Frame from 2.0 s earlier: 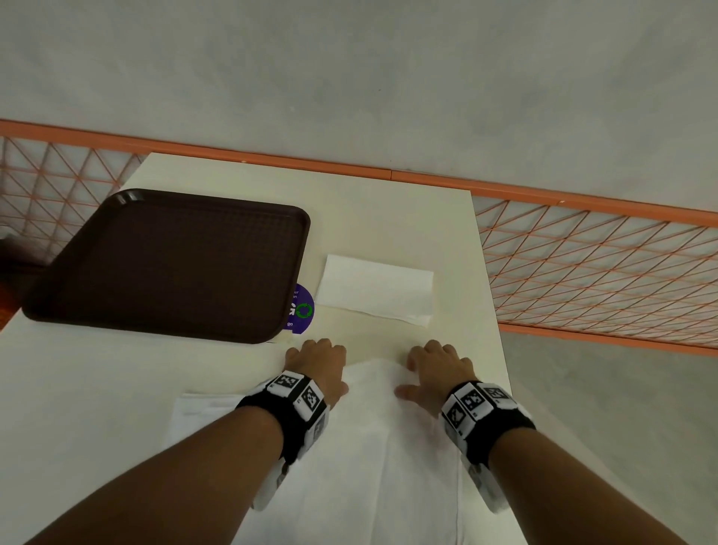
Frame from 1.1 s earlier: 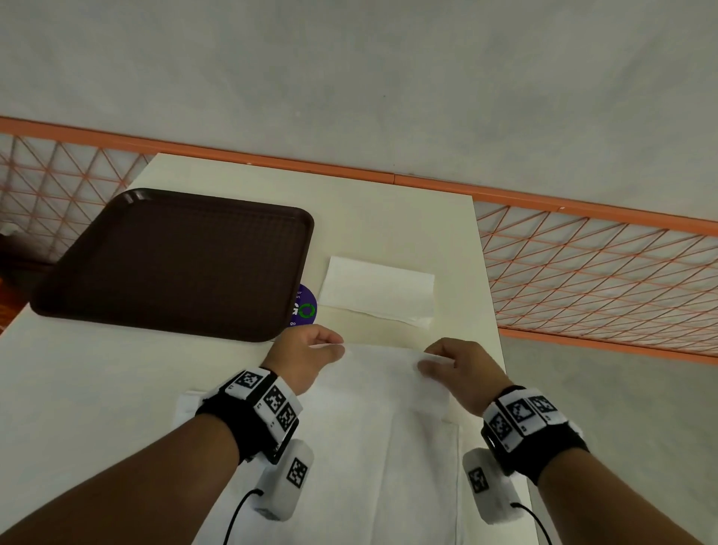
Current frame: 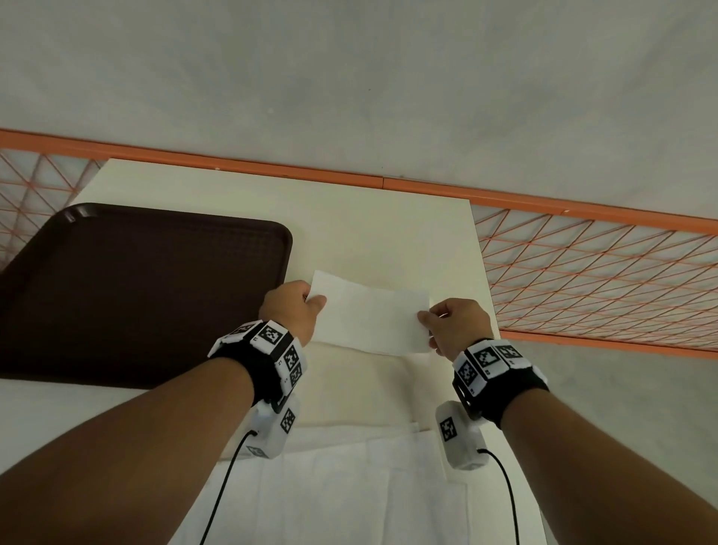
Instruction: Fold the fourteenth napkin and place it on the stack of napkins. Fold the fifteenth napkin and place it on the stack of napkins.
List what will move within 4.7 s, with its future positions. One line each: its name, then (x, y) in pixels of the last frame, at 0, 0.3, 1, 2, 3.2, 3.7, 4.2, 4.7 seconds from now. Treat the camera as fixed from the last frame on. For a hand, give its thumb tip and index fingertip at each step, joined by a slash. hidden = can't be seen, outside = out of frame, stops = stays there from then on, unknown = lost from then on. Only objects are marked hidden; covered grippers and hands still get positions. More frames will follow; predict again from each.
white paper napkin: (376, 500) (376, 500) (376, 500) (392, 506) (357, 469) (341, 492) (344, 470) (349, 461)
left hand: (319, 294)/(299, 308) (321, 294)/(304, 307) (329, 297)/(306, 308) (393, 515)/(391, 462) (287, 484)/(300, 498) (306, 492)/(295, 476) (291, 484)/(296, 471) (330, 501)/(332, 444)
right hand: (420, 311)/(426, 320) (423, 313)/(425, 322) (422, 318)/(430, 334) (440, 446)/(443, 439) (416, 470)/(405, 468) outside (386, 504)/(386, 486) (364, 506)/(358, 447)

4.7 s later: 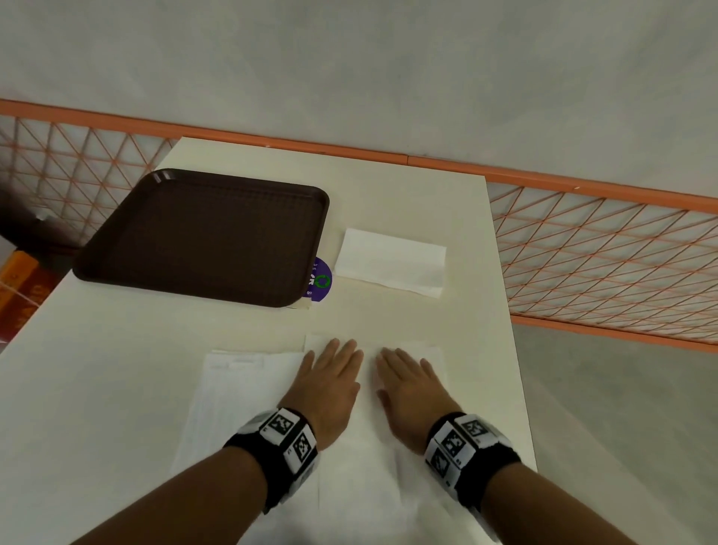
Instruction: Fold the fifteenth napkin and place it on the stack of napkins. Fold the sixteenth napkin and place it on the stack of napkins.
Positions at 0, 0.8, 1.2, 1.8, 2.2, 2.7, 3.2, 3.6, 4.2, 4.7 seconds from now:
white paper napkin: (370, 384) (370, 386) (378, 375) (377, 378) (385, 340) (394, 262) stops
white paper napkin: hidden hidden hidden hidden hidden (381, 413) (381, 413) (381, 413) (381, 413) (385, 432)
left hand: (357, 378)/(359, 342) (343, 387)/(341, 351) (344, 390)/(339, 366) (345, 367)/(339, 358) (343, 322)/(345, 319) (357, 231)/(352, 240) (367, 238)/(339, 247) (365, 244)/(339, 254) (372, 303)/(365, 296) (389, 371)/(384, 345)
right hand: (383, 384)/(380, 347) (413, 399)/(409, 370) (403, 394)/(409, 374) (410, 381)/(416, 375) (428, 324)/(430, 322) (437, 253)/(445, 265) (432, 253)/(453, 278) (433, 255)/(453, 272) (425, 312)/(435, 316) (392, 378)/(403, 342)

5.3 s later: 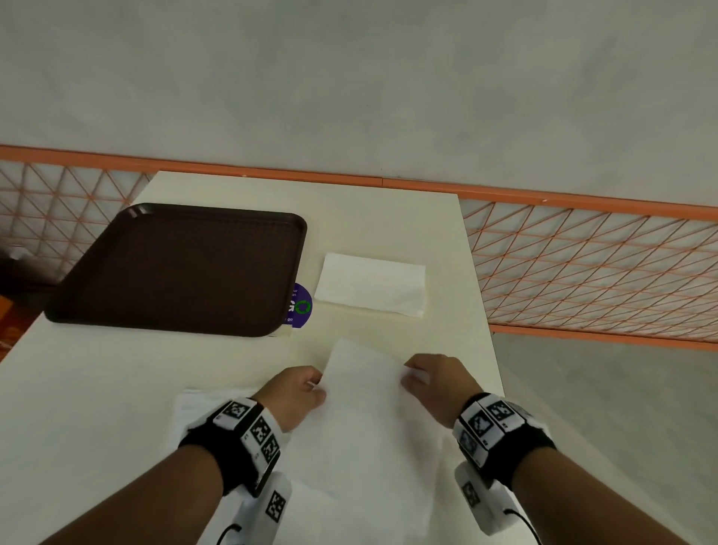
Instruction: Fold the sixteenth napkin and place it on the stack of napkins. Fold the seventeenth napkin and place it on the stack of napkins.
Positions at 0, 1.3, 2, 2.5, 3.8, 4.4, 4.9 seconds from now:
white paper napkin: (370, 433) (369, 417) (370, 410) (371, 419) (377, 285) (378, 290) (374, 285)
left hand: (323, 394)/(329, 396) (360, 426)/(355, 380) (356, 412)/(344, 380) (355, 417)/(339, 392) (333, 256)/(320, 264) (339, 264)/(322, 276) (341, 368)/(336, 347)
right hand: (404, 377)/(404, 380) (377, 431)/(378, 387) (382, 417)/(395, 378) (387, 423)/(391, 403) (412, 273)/(422, 284) (412, 278)/(425, 290) (375, 369)/(389, 354)

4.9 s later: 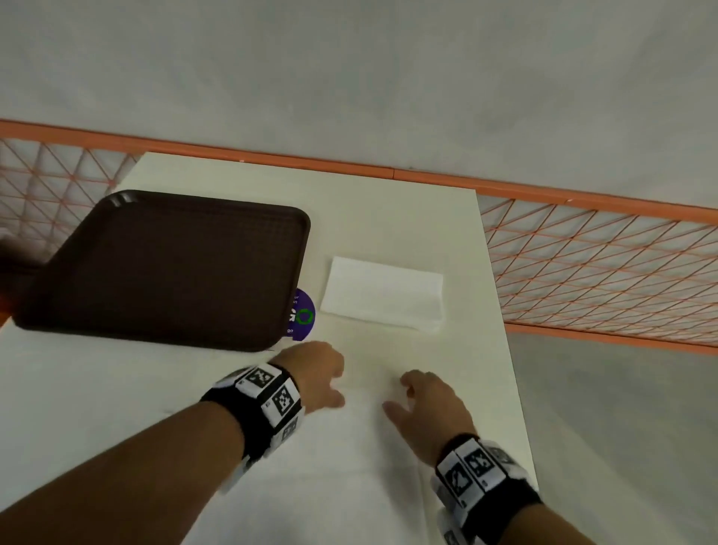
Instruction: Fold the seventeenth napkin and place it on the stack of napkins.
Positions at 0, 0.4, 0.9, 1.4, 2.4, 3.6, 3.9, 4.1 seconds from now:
white paper napkin: (337, 478) (344, 467) (353, 466) (353, 428) (361, 438) (364, 434) (371, 437) (377, 440)
left hand: (347, 393)/(341, 366) (338, 405)/(336, 390) (358, 411)/(360, 407) (309, 389)/(311, 386) (350, 454)/(351, 408) (343, 444)/(336, 390) (346, 448)/(341, 390) (350, 451)/(354, 386)
right hand: (385, 396)/(399, 376) (372, 441)/(395, 388) (408, 418)/(409, 416) (416, 403)/(419, 410) (374, 451)/(371, 402) (386, 442)/(388, 395) (402, 444)/(401, 422) (398, 431)/(396, 426)

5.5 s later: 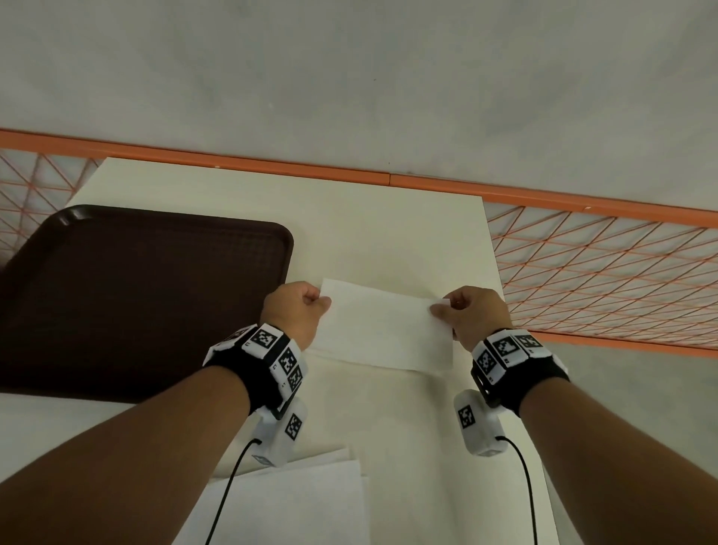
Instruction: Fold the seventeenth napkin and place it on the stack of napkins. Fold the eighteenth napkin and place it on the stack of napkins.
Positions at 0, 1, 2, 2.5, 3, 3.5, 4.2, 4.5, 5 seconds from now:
white paper napkin: (286, 506) (286, 506) outside (331, 512) (336, 512) (351, 467) (366, 494) (360, 494) (359, 495)
left hand: (326, 294)/(319, 295) (310, 370)/(290, 371) (333, 489)/(328, 471) (311, 449)/(302, 442) (258, 464)/(259, 462) (235, 495)/(259, 480) (334, 508)/(340, 457) (351, 525)/(347, 465) (321, 538)/(320, 501)
right hand: (433, 306)/(444, 309) (422, 372)/(450, 362) outside/(383, 479) (383, 532)/(399, 536) (394, 515)/(405, 517) (419, 493)/(412, 493) (465, 499)/(426, 478) (379, 532)/(375, 493) outside/(384, 472)

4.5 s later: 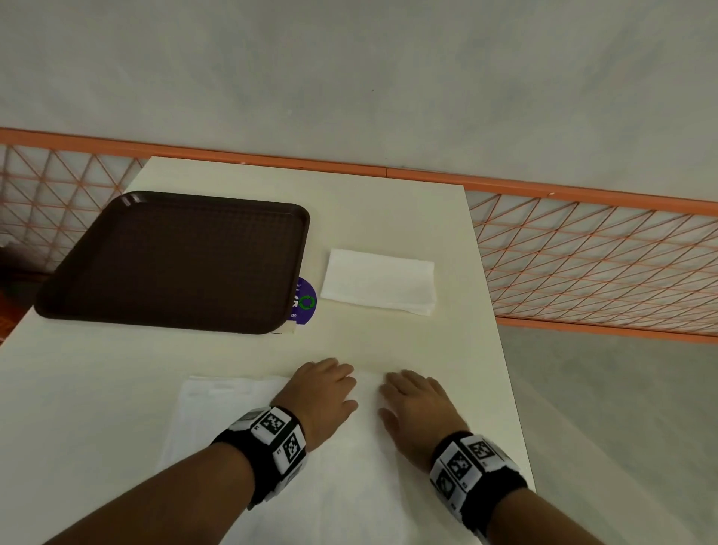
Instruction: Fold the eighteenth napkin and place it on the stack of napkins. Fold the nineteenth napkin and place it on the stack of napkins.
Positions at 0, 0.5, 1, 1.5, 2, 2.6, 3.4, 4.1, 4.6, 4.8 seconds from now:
white paper napkin: (368, 410) (368, 412) (375, 408) (378, 408) (383, 398) (380, 312) (382, 282) stops
left hand: (364, 395)/(358, 371) (340, 419)/(337, 405) (353, 403)/(359, 367) (353, 403)/(351, 369) (366, 392)/(358, 380) (336, 289)/(337, 296) (340, 261)/(323, 270) (345, 275)/(331, 270) (341, 401)/(340, 369) (343, 382)/(340, 367)
right hand: (384, 413)/(380, 394) (390, 418)/(387, 377) (404, 408)/(402, 385) (398, 404)/(399, 381) (410, 373)/(410, 376) (425, 303)/(430, 315) (423, 272)/(438, 275) (434, 286)/(446, 293) (380, 394)/(391, 389) (380, 395)/(392, 377)

